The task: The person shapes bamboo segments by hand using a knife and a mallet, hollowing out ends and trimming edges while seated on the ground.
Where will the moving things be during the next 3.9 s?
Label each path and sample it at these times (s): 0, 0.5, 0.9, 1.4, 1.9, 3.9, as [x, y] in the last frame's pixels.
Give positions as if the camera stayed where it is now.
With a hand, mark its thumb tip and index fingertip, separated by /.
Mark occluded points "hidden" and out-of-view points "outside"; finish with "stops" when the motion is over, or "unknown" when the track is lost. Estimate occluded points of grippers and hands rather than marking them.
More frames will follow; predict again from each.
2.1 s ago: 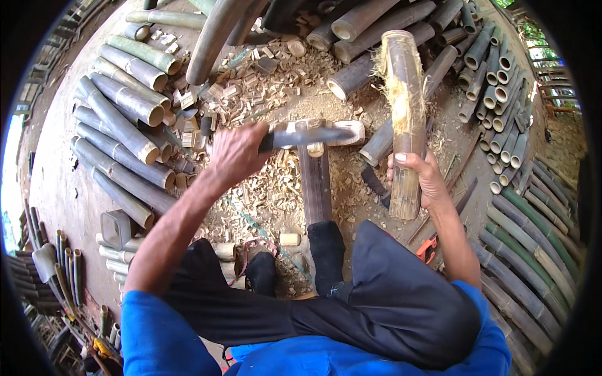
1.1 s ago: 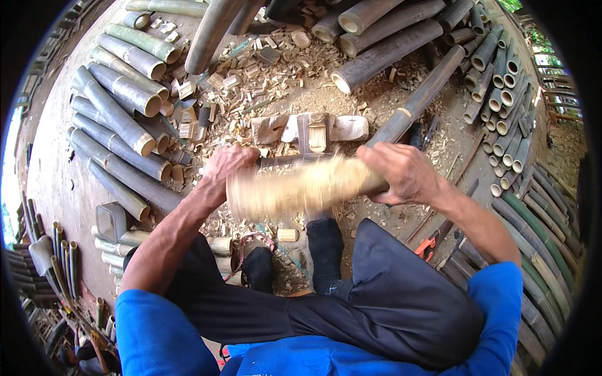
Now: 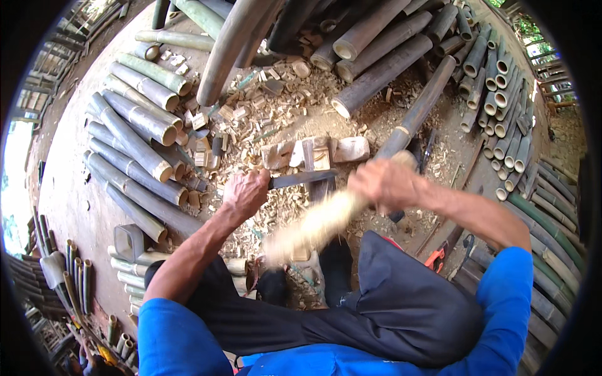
frayed bamboo mallet: [337, 211] [350, 174] [333, 227] [345, 157] [388, 100] [373, 130]
long dark machete knife: [287, 180] [287, 177] [286, 176] [287, 162] [288, 145] [297, 151]
left hand: [263, 182]/[259, 182] [264, 179]/[260, 179] [262, 177]/[259, 177] [264, 172]/[263, 170] [279, 152]/[260, 153] [290, 160]/[262, 163]
right hand: [371, 189]/[363, 181] [379, 167]/[373, 160] [371, 186]/[363, 180] [383, 156]/[380, 146] [391, 160]/[399, 114] [380, 174]/[391, 144]

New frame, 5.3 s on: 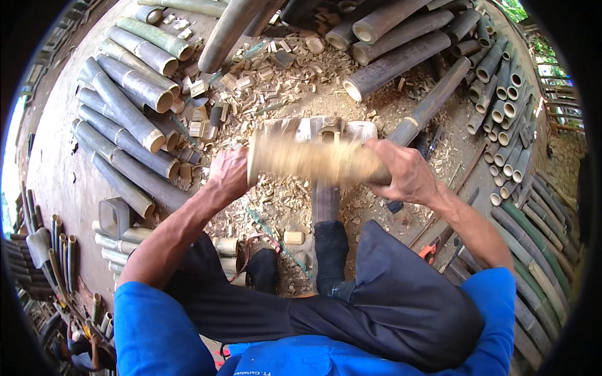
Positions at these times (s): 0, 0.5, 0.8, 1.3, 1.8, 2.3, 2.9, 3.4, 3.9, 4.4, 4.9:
frayed bamboo mallet: [325, 160] [346, 158] [347, 155] [332, 218] [343, 203] [346, 186] [349, 201] [405, 81] [387, 150] [424, 126] [393, 180]
long dark machete knife: hidden [283, 154] [282, 152] [268, 106] [295, 159] [292, 159] [290, 155] [295, 102] [300, 126] [300, 128] [296, 129]
left hand: [256, 163]/[253, 162] [254, 156]/[252, 154] [254, 155]/[253, 152] [265, 143]/[260, 149] [269, 157]/[264, 159] [264, 158]/[260, 159] [263, 158]/[262, 153] [290, 119]/[276, 130] [296, 133]/[272, 136] [292, 137]/[268, 139] [291, 137]/[268, 140]
right hand: [370, 173]/[373, 140] [371, 160]/[357, 143] [371, 155]/[363, 143] [365, 200]/[350, 184] [376, 181]/[367, 166] [374, 173]/[370, 160] [377, 166]/[373, 150] [412, 139]/[424, 108] [405, 187]/[415, 160] [412, 190]/[425, 161] [403, 207]/[411, 175]

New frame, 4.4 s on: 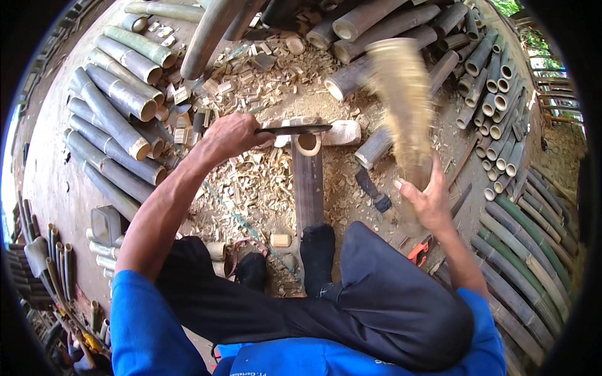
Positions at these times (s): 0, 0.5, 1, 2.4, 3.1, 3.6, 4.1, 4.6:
frayed bamboo mallet: [408, 122] [379, 179] [385, 130] [312, 106] [359, 159] [416, 196] [429, 178] [429, 178]
long dark machete knife: [282, 130] [279, 131] [266, 132] [263, 158] [277, 143] [217, 121] stops
left hand: [273, 139]/[251, 143] [273, 139]/[251, 143] [263, 142]/[239, 145] [247, 166]/[247, 149] [258, 147]/[254, 141] [243, 179]/[234, 156] [280, 242]/[290, 230] [248, 111]/[220, 86]
right hand: [397, 189]/[410, 158] [388, 206]/[397, 173] [386, 170]/[394, 139] [344, 157]/[351, 118] [381, 175]/[378, 148] [396, 215]/[415, 207] [366, 246]/[374, 238] [355, 243]/[366, 231]

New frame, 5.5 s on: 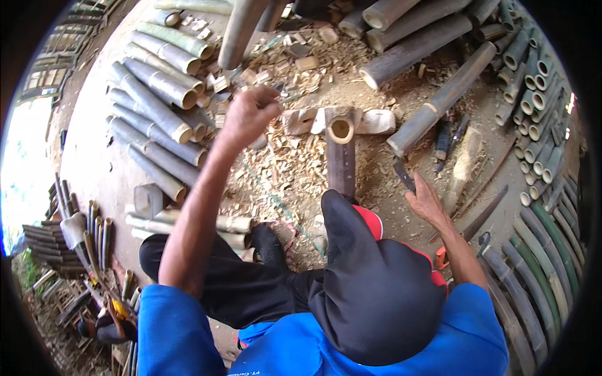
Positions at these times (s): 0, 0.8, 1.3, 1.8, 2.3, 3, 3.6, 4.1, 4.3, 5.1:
short carving knife with black wrapped handle: [407, 180] [378, 157] [350, 137] [351, 149] [309, 157] [324, 177] [301, 161] [299, 152] [311, 146] [297, 146]
left hand: [277, 106]/[274, 93] [392, 150]/[417, 123] [401, 136]/[369, 86] [335, 188]/[339, 141] [280, 170]/[278, 164] [305, 214]/[297, 197] [293, 193]/[283, 184] [290, 183]/[278, 174] [282, 156]/[279, 156] [281, 170]/[273, 163]
right hand: [404, 193]/[411, 177] [383, 140]/[379, 129] [386, 128]/[385, 121] [341, 154]/[332, 155] [336, 153]/[320, 156] [342, 154]/[331, 165] [321, 140]/[313, 148] [324, 135]/[315, 138] [337, 138]/[327, 136] [323, 133]/[314, 136]

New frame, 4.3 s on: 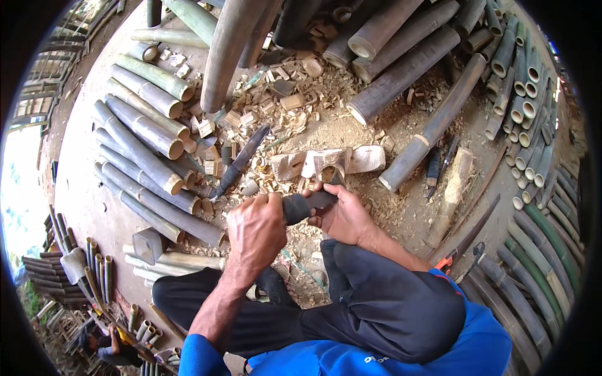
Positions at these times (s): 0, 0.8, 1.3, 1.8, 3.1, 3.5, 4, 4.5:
short carving knife with black wrapped handle: [301, 206] [286, 206] [282, 194] [282, 197] [298, 191] [341, 233] [293, 210] [346, 229]
left hand: [274, 212]/[271, 213] [274, 224]/[266, 216] [265, 207]/[261, 202] [269, 213]/[261, 203] [261, 193]/[261, 186] [344, 259]/[333, 251] [260, 218]/[257, 212] [352, 258]/[338, 248]
right hand: [326, 185]/[317, 185] [313, 183]/[303, 186] [315, 177]/[305, 179] [312, 178]/[302, 181] [322, 186]/[304, 191] [336, 202]/[338, 213] [320, 198]/[305, 203] [342, 202]/[341, 214]

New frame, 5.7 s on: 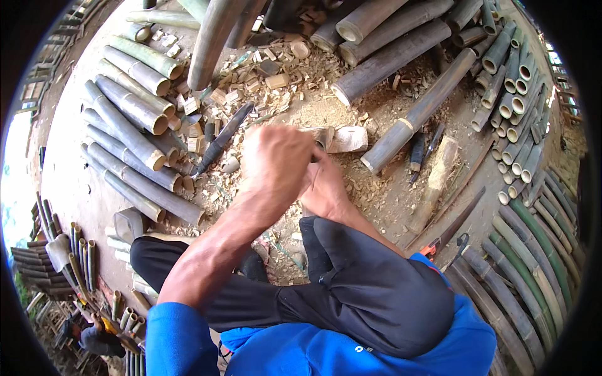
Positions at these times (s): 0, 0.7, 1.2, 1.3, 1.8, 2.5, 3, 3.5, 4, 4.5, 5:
short carving knife with black wrapped handle: [315, 152] [327, 148] [326, 150] [326, 150] [324, 152] [331, 168] [329, 167] [316, 177] [301, 188] [286, 200] [285, 204]
left hand: [286, 161]/[282, 158] [365, 156]/[393, 126] [372, 175]/[395, 156] [369, 165]/[393, 140] [372, 147]/[346, 93] [375, 169]/[358, 114] [372, 183]/[371, 129] [359, 194]/[373, 162] [342, 200]/[364, 169] [260, 213]/[259, 203] [277, 225]/[272, 209]
right hand: [310, 147]/[295, 151] [363, 147]/[362, 136] [369, 149]/[371, 144] [361, 144]/[365, 137] [358, 135]/[355, 127] [366, 164]/[358, 150] [357, 180]/[347, 163] [352, 189]/[346, 167] [335, 187]/[336, 165] [304, 182]/[291, 185] [301, 179]/[295, 191]

